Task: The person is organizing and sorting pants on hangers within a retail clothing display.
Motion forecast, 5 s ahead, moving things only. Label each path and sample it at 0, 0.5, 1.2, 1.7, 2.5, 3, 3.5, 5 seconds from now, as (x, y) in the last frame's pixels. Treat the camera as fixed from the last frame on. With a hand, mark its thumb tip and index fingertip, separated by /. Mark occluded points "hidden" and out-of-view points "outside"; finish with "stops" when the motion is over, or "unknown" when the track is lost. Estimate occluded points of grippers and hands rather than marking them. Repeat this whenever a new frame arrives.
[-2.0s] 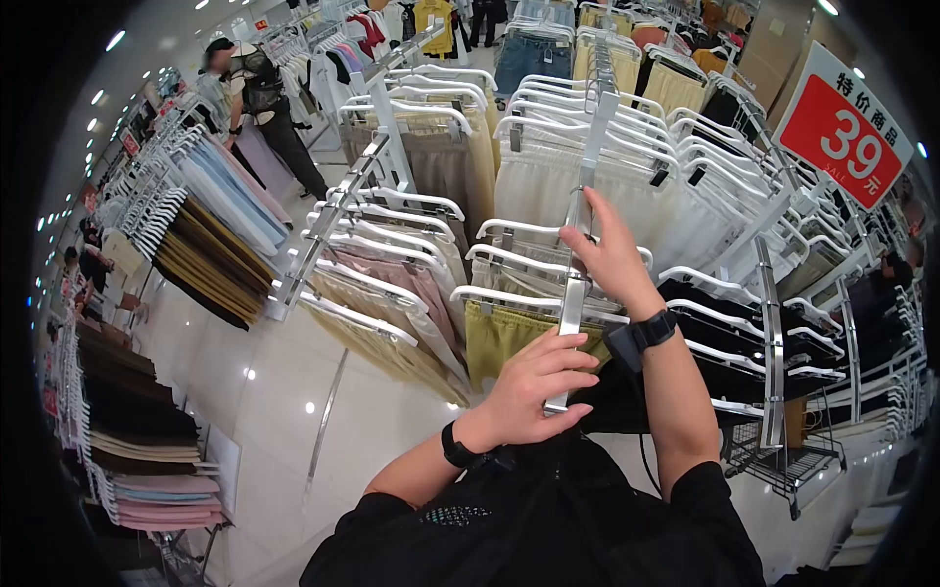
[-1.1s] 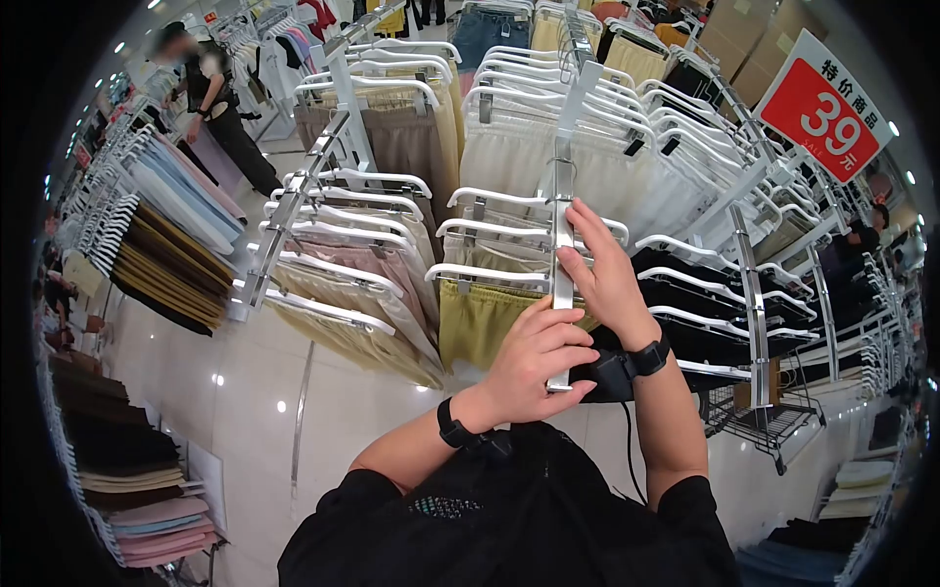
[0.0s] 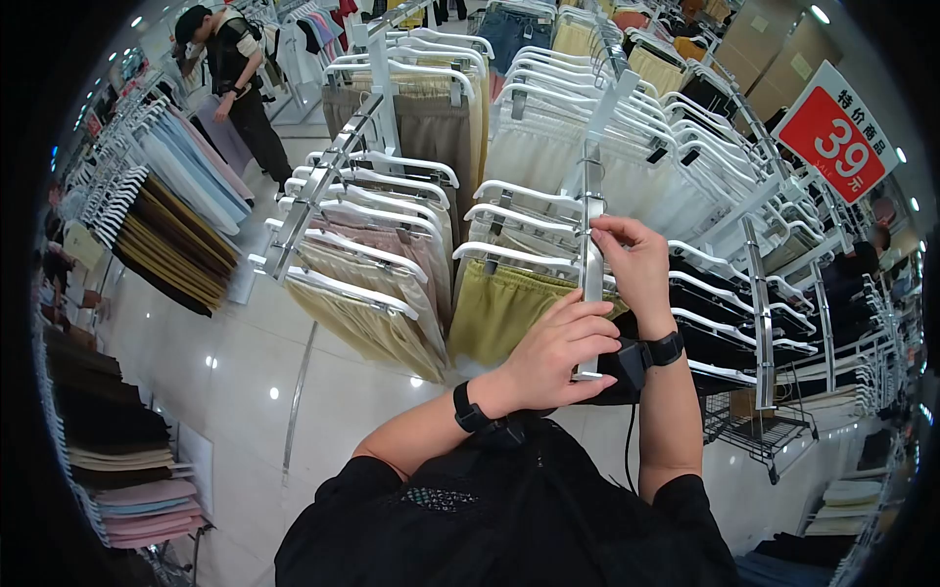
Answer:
right hand: (597, 228)/(596, 218) (598, 225)/(594, 217) (775, 358)/(783, 343) (769, 372)/(771, 368) (781, 379)/(778, 371) stops

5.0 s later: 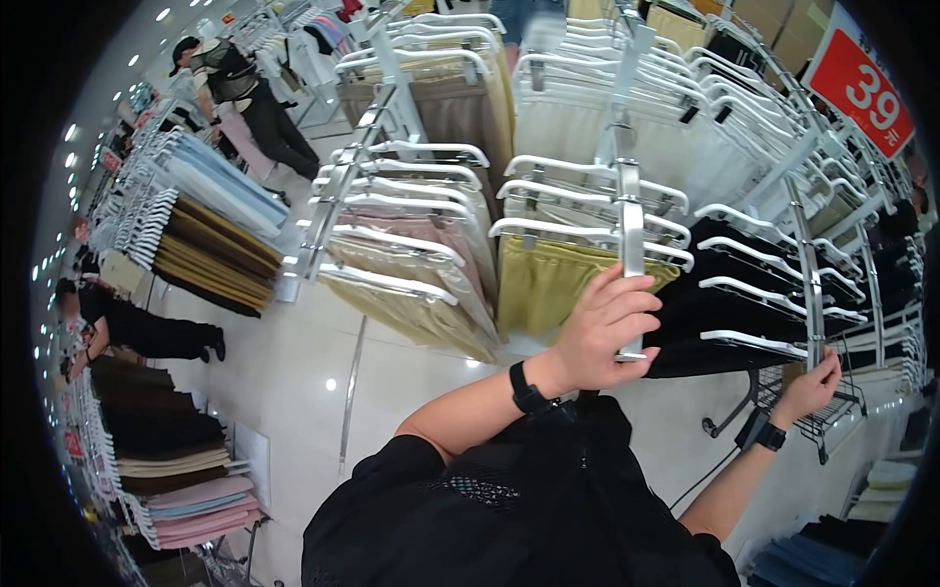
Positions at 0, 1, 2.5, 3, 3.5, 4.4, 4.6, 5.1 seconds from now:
taupe pants on white hanger: (433, 164) (433, 164) (433, 164) (433, 164) (416, 174) (378, 226) (380, 226) (379, 205)
cream pants on white hanger: (425, 182) (425, 182) (425, 182) (425, 182) (425, 182) (384, 247) (388, 250) (386, 240)
pale lilac pants on white hanger: (414, 201) (414, 201) (414, 201) (414, 201) (414, 201) (381, 258) (384, 260) (381, 249)
dusty pink pants on white hanger: (408, 227) (408, 227) (408, 227) (408, 227) (408, 227) (381, 275) (385, 278) (382, 266)
beige pants on white hanger: (399, 261) (399, 261) (399, 261) (399, 261) (399, 261) (378, 287) (382, 290) (383, 282)
left hand: (652, 345)/(657, 326) (652, 336)/(660, 323) (328, 248)/(329, 239) (328, 248)/(332, 233) (324, 247)/(334, 234) (323, 251)/(329, 218) (325, 250)/(331, 220) (329, 258)/(334, 219)
right hand: (836, 357)/(834, 349) (832, 355)/(829, 344) (677, 425)/(670, 425) (429, 193)/(431, 180) (424, 178)/(428, 163) (420, 241)/(413, 228) (426, 230)/(423, 220) (452, 183)/(452, 180)

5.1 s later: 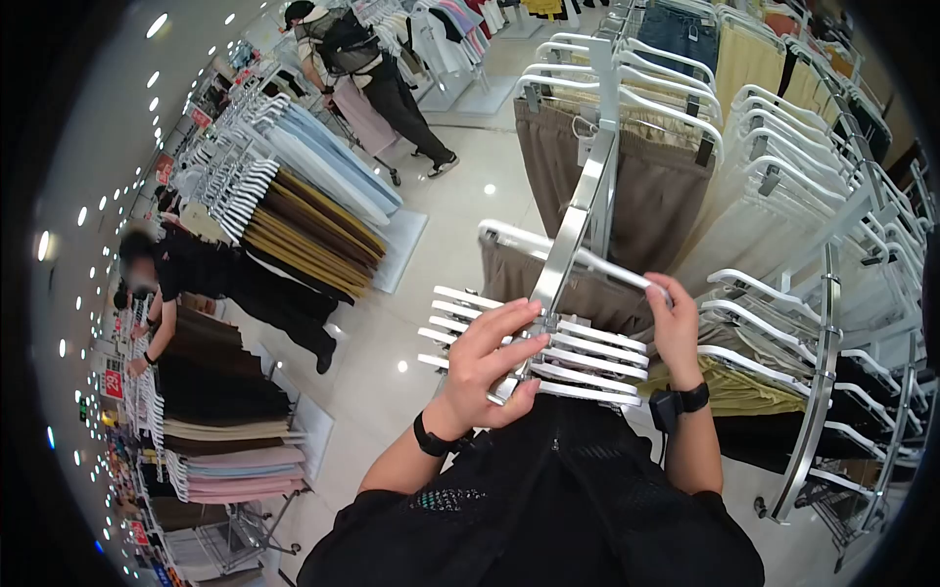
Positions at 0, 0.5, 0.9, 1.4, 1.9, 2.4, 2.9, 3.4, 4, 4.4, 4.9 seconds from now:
taupe pants on white hanger: (576, 291) (605, 267) (633, 259) stops
cream pants on white hanger: (566, 332) (566, 332) (566, 332) (566, 332) (578, 339) (583, 331) (592, 303) (594, 299) (593, 298) (604, 300) (604, 300)
right hand: (653, 277)/(649, 268) (671, 242)/(668, 234) (656, 305)/(658, 279) (641, 358)/(630, 342) (630, 365)/(618, 345) (634, 339)/(624, 331) (655, 289)/(646, 283) (664, 270)/(655, 266) (653, 281)/(654, 264) (626, 380)/(619, 348) (624, 372)/(614, 353)

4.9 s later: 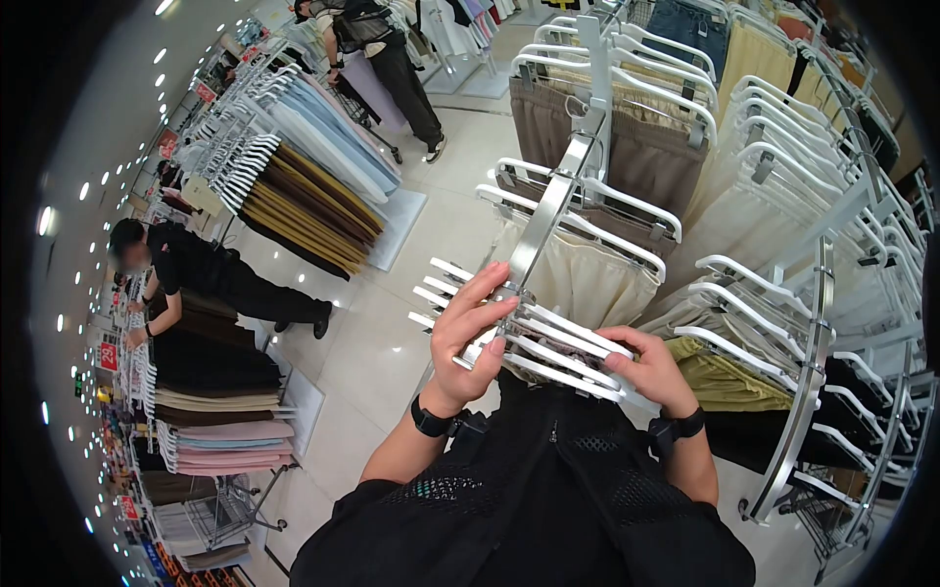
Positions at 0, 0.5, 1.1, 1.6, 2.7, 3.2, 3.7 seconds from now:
right hand: (604, 353)/(596, 334) (610, 334)/(598, 333) (618, 312)/(607, 316) (603, 333)/(603, 327) (606, 315)/(605, 307) stops

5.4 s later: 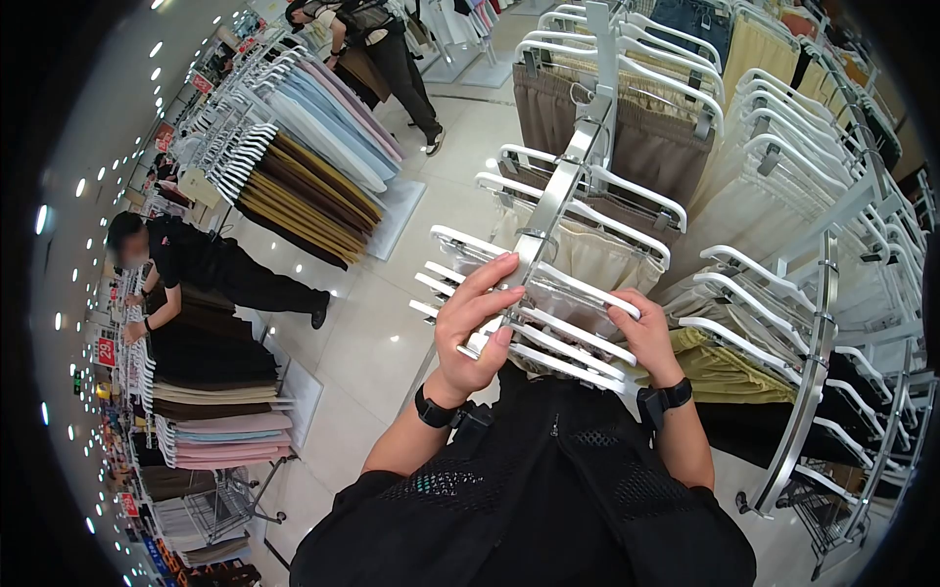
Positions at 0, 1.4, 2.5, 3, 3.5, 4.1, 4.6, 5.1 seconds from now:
pale lilac pants on white hanger: hidden (558, 296) (567, 279) (537, 252) (506, 243) stops
dusty pink pants on white hanger: (551, 326) (551, 326) (551, 326) (551, 326) (551, 326) (530, 315) (521, 311) (504, 282)
left hand: (510, 327)/(522, 286) (509, 327)/(521, 286) (508, 331)/(523, 284) (506, 369)/(528, 288) (431, 270)/(453, 221) (463, 275)/(476, 276) (469, 283)/(473, 287) (474, 256)/(474, 258)

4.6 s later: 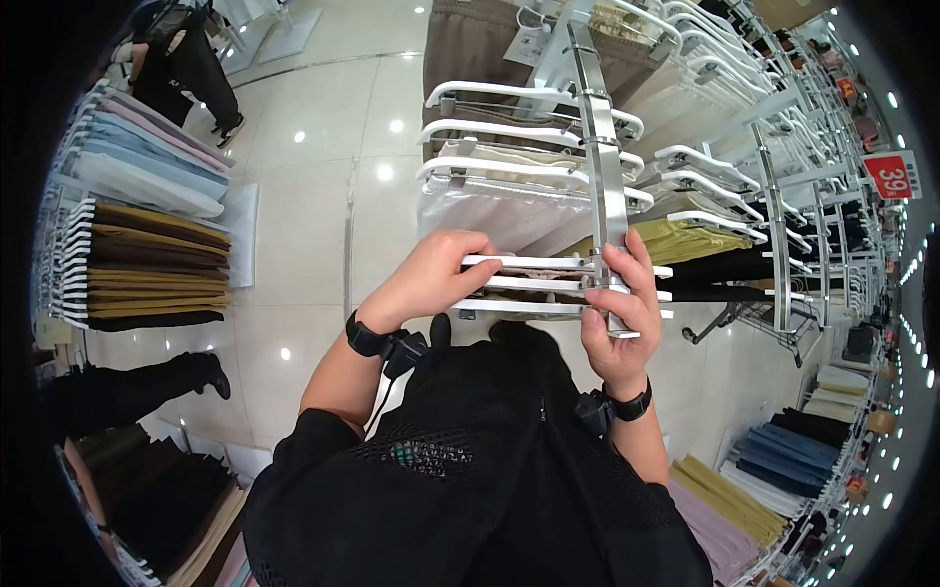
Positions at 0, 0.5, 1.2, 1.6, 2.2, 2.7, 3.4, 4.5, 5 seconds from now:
dusty pink pants on white hanger: (536, 269) (538, 248) (523, 294) stops
beige pants on white hanger: (535, 289) (535, 289) (525, 274) (529, 290) (528, 292) (532, 286) (512, 326) stops
left hand: (494, 263)/(491, 265) (488, 229)/(478, 231) (468, 282)/(471, 266) (463, 288)/(469, 279) (466, 280)/(474, 272) (460, 248)/(463, 238) (428, 299)/(428, 280) (452, 290)/(455, 277) (401, 145)/(408, 139)
right hand: (579, 309)/(586, 298) (582, 300)/(585, 292) (585, 297)/(586, 291) (587, 298)/(588, 286) (610, 326)/(626, 315) (606, 325)/(622, 316) stops

